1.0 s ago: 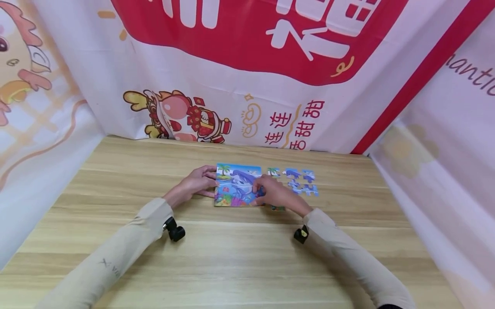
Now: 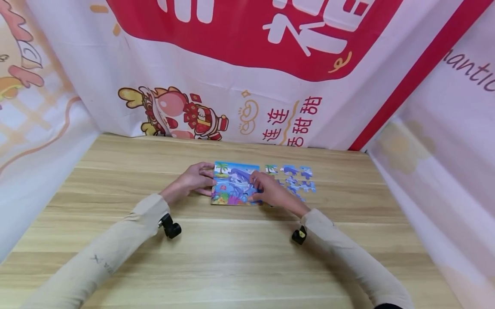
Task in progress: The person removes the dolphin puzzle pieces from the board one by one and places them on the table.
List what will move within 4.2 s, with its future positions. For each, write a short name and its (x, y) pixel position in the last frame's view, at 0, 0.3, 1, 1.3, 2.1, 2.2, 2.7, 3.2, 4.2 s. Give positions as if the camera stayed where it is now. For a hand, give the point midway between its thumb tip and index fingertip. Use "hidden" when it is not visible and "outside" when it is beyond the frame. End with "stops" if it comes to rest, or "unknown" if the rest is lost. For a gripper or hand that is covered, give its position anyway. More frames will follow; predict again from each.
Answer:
blue corner puzzle piece: (253, 198) (254, 199) (253, 197) (270, 194) (309, 196) (311, 199) stops
right hand: (245, 190) (246, 188) (251, 186) (264, 183) (302, 186) (305, 190) (310, 194) (311, 195) (311, 188)

